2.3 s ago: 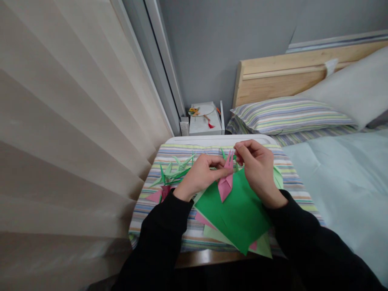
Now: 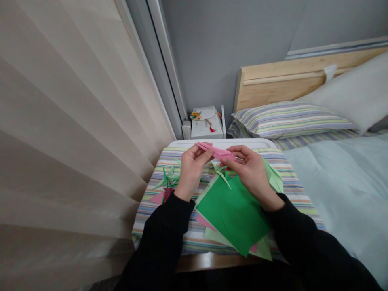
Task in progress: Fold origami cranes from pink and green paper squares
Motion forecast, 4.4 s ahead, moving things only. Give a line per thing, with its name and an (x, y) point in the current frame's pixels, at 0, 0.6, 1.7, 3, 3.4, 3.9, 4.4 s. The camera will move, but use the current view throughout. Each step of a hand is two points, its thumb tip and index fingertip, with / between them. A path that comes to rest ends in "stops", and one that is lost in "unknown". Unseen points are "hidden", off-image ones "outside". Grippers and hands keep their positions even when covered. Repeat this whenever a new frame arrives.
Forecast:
pink origami crane: (218, 153) (215, 161) (218, 158) (224, 152) (226, 157) (226, 165) (226, 165)
left hand: (215, 150)/(212, 145) (211, 147)/(208, 154) (221, 154)/(216, 155) (229, 164)/(226, 161) (231, 167)/(228, 167) (227, 164)/(225, 166) (228, 166)/(224, 166)
right hand: (220, 159)/(226, 154) (219, 159)/(221, 170) (227, 157)/(222, 163) (223, 155)/(228, 159) (235, 146)/(232, 149) (228, 162)/(228, 162) (225, 162)/(228, 165)

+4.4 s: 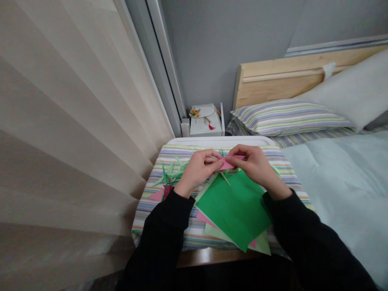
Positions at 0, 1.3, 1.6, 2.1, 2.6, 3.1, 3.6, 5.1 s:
pink origami crane: (226, 162) (221, 165) (221, 164) (220, 164) (221, 165) (220, 167) (220, 167) (221, 156)
left hand: (228, 163)/(223, 163) (227, 159)/(225, 164) (226, 161)/(225, 164) (226, 158)/(225, 163) (228, 159)/(226, 162) (229, 160)/(224, 166) (229, 160)/(224, 166) (217, 145)/(218, 152)
right hand: (225, 159)/(228, 162) (228, 155)/(229, 156) (229, 151)/(229, 151) (228, 150)/(229, 145) (225, 155)/(229, 151) (225, 150)/(226, 155) (226, 150)/(227, 156) (229, 149)/(234, 150)

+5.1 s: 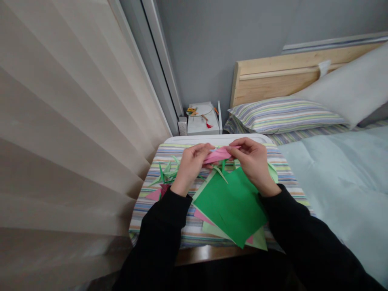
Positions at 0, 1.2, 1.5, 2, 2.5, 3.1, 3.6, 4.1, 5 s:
pink origami crane: (218, 154) (217, 147) (217, 147) (215, 147) (213, 148) (211, 145) (214, 150) (213, 149) (212, 148)
left hand: (214, 144)/(215, 150) (220, 152)/(217, 150) (221, 153)/(218, 154) (218, 150)/(218, 154) (219, 152)/(211, 156) (220, 153)/(224, 148) (218, 150)/(216, 150) (215, 147)/(212, 147) (216, 149)/(209, 152)
right hand: (225, 148)/(231, 148) (220, 156)/(223, 150) (220, 155)/(222, 156) (219, 155)/(224, 157) (219, 155)/(225, 158) (220, 155)/(226, 157) (221, 154)/(230, 154) (221, 153)/(226, 149) (227, 148)/(229, 148)

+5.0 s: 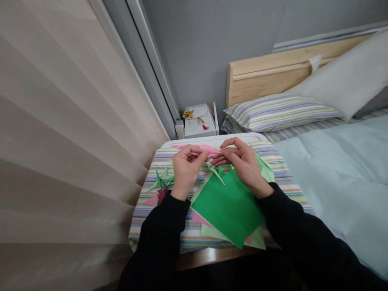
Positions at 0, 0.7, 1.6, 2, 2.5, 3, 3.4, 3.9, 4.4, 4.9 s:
pink origami crane: (206, 150) (204, 151) (201, 151) (200, 150) (201, 149) (203, 150) (207, 151) (220, 155) (214, 165) (214, 166)
left hand: (210, 151)/(204, 155) (213, 155)/(206, 158) (211, 151)/(207, 151) (209, 151)/(206, 151) (211, 154)/(208, 149) (211, 153)/(209, 149) (202, 147)/(194, 134) (219, 162)/(224, 147) (220, 160)/(217, 164) (220, 159)/(218, 167)
right hand: (220, 150)/(222, 150) (211, 160)/(216, 159) (211, 157)/(217, 156) (212, 156)/(215, 157) (211, 157)/(216, 158) (212, 157)/(215, 161) (218, 155)/(218, 158) (231, 143)/(232, 148) (218, 158)/(220, 158) (218, 160)/(219, 162)

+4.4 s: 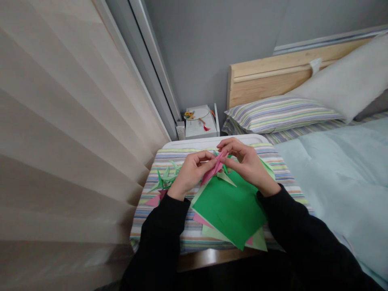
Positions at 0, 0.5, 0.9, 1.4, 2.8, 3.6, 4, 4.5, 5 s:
pink origami crane: (216, 166) (216, 167) (214, 169) (212, 172) stops
right hand: (220, 159)/(221, 159) (220, 161)/(221, 162) (222, 158)/(222, 164) (223, 157)/(222, 169) (223, 162)/(223, 167) (221, 159)/(222, 164) (217, 158)/(220, 162) stops

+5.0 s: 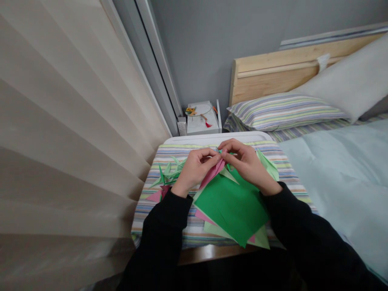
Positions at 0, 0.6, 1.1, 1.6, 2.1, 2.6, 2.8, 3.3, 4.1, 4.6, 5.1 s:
pink origami crane: (214, 169) (220, 158) (217, 157) (217, 163) (218, 166) (214, 169) (213, 170) (210, 172) (214, 173) (220, 165) (221, 167)
left hand: (225, 156)/(223, 162) (225, 157)/(221, 150) (221, 153)/(218, 151) (222, 155)/(220, 158) (224, 157)/(223, 163) (221, 160)/(219, 165) (222, 161)/(221, 165) (221, 162)/(220, 168) (225, 162)/(222, 169) (222, 154)/(214, 150) (218, 151)/(213, 150)
right hand: (222, 152)/(223, 158) (230, 143)/(228, 148) (220, 151)/(223, 153) (219, 155)/(223, 158) (220, 161)/(225, 162) (223, 157)/(223, 160) (222, 158)/(225, 162) (220, 162)/(223, 164) (220, 160)/(226, 163) (218, 153)/(221, 155) (221, 156)/(223, 159)

